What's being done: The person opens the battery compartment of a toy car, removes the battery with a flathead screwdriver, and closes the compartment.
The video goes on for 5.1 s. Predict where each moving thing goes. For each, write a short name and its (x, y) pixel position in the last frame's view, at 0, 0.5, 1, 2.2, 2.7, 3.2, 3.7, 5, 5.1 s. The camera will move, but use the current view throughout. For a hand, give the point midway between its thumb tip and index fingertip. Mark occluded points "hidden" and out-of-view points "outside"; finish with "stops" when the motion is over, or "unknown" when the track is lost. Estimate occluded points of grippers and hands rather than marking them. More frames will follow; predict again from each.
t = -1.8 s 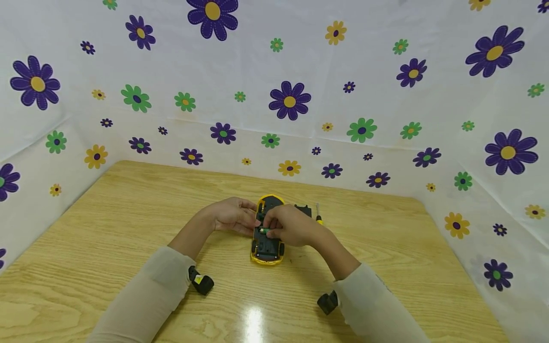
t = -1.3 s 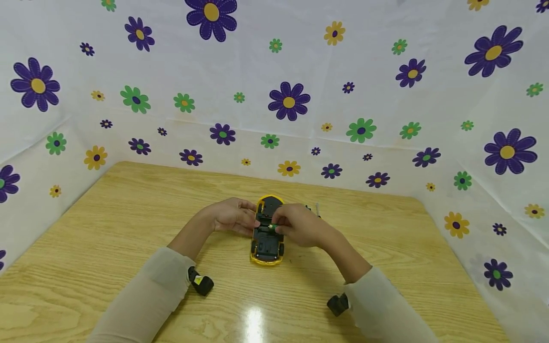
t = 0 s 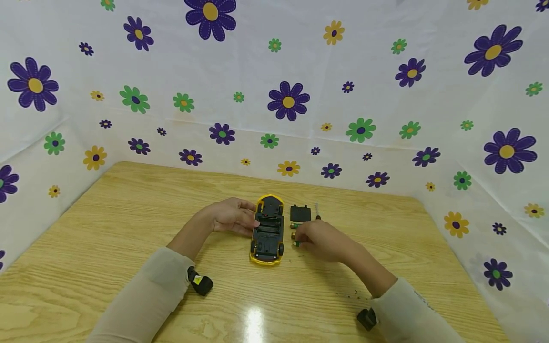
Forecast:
right hand: (298, 243) (296, 246) (298, 242) (302, 205) (302, 207) (302, 210) (303, 209) (310, 201) (308, 200)

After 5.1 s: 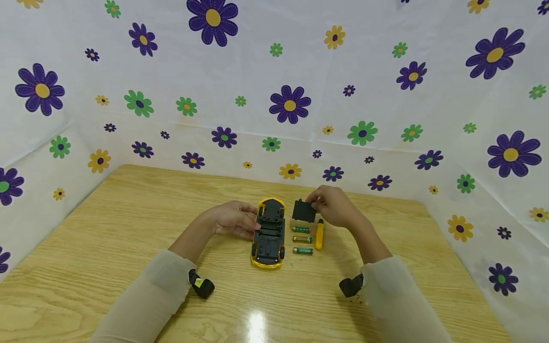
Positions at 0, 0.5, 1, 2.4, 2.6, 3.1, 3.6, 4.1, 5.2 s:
black battery cover: (305, 212) (292, 211) (278, 213) (271, 226) stops
right hand: (310, 203) (299, 203) (288, 205) (277, 215) (277, 215) (276, 217) (275, 220) stops

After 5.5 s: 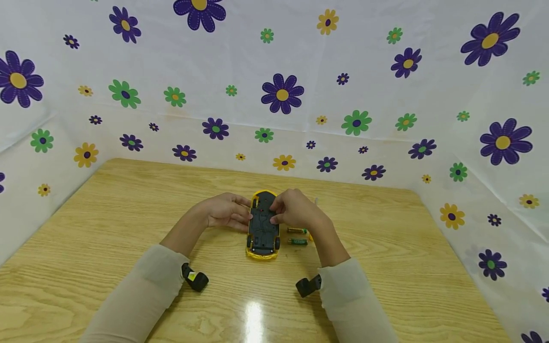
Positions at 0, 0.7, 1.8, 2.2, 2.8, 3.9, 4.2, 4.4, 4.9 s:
yellow toy car: (263, 225) (263, 225) (263, 224) (263, 225) (261, 223) (248, 219) (246, 219) (248, 220) (254, 220)
left hand: (254, 208) (254, 208) (253, 208) (253, 209) (251, 206) (245, 199) (248, 196) (252, 196) (262, 179)
right hand: (272, 216) (272, 217) (269, 214) (263, 214) (255, 212) (249, 203) (251, 202) (255, 204) (261, 204)

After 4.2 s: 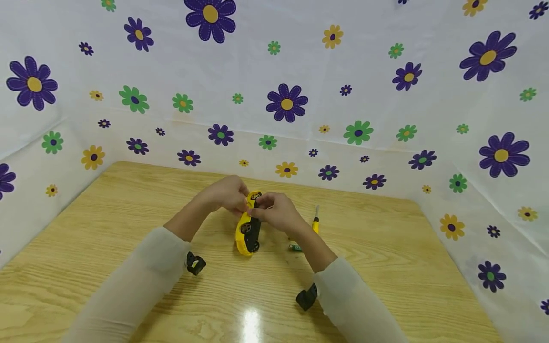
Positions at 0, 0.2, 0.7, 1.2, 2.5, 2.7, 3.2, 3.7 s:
yellow toy car: (249, 224) (251, 224) (256, 225) (260, 226) (252, 228) stops
left hand: (250, 201) (255, 201) (265, 184) (253, 182) (258, 218) stops
right hand: (254, 207) (257, 209) (264, 209) (269, 210) (268, 221) stops

